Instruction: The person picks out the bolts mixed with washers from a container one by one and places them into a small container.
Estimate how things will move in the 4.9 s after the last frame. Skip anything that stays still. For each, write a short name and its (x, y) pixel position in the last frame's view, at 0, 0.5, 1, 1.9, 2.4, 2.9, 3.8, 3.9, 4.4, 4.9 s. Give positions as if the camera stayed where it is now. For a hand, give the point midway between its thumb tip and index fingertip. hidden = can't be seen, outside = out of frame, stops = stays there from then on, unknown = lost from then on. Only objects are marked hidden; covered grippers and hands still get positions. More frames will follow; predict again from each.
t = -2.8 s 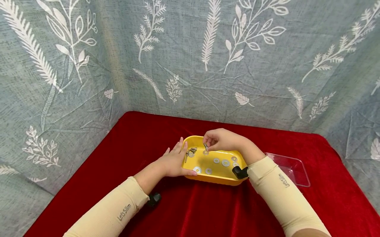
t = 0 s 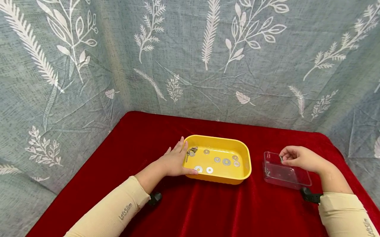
small metal bolt: (281, 159) (269, 175) (269, 175) hidden hidden hidden hidden hidden hidden hidden
right hand: (271, 159) (268, 157) (257, 150) (219, 147) (209, 144) (199, 142) (190, 150) (189, 150) (191, 154) (189, 154)

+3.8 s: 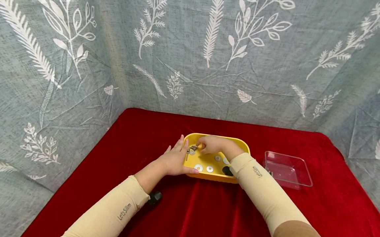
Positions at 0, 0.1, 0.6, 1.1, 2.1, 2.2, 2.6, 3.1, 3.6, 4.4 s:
small metal bolt: (194, 149) (194, 149) (196, 153) (195, 154) (196, 154) (196, 154) (198, 154) (200, 148) (219, 146) (260, 147)
right hand: (190, 148) (189, 149) (191, 153) (189, 152) (189, 154) (189, 154) (191, 154) (193, 150) (211, 148) (250, 149)

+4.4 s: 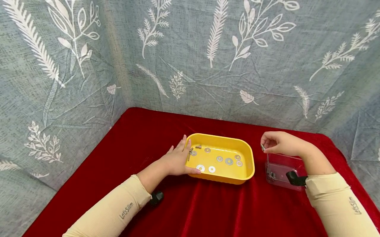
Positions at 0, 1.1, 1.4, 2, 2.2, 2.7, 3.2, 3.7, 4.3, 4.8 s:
small metal bolt: (263, 147) (281, 162) (278, 165) hidden hidden hidden hidden hidden hidden hidden
right hand: (253, 149) (271, 162) (270, 161) (258, 153) (251, 151) (232, 144) (219, 141) (204, 142) (196, 147) (192, 148)

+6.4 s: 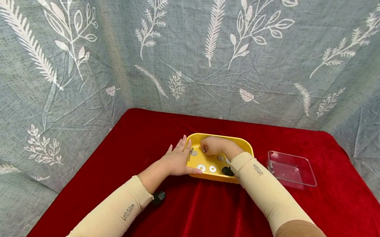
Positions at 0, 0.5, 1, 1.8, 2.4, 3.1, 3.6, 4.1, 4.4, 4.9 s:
small metal bolt: (205, 149) (203, 149) (204, 145) (227, 140) (261, 146) (277, 154) (277, 166) hidden hidden hidden
right hand: (197, 152) (196, 150) (197, 147) (219, 142) (250, 147) (266, 155) (268, 154) (251, 144) (237, 142) (212, 143)

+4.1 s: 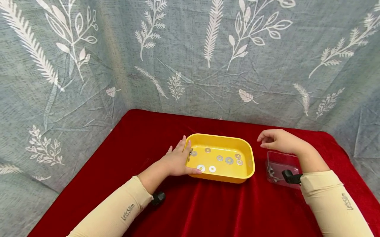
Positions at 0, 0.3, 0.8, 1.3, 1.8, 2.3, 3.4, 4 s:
right hand: (250, 144) (236, 142) (212, 144) (199, 144) (193, 148) (190, 151) (185, 151) (185, 151)

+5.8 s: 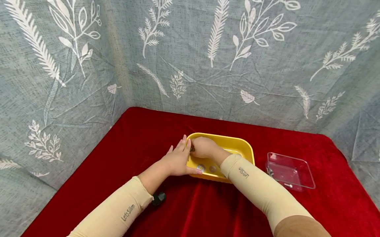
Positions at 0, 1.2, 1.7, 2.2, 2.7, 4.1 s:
small metal bolt: hidden hidden (193, 153) (192, 153) (192, 153) (200, 143)
right hand: (183, 150) (182, 152) (186, 152) (183, 153) (183, 153) (192, 144)

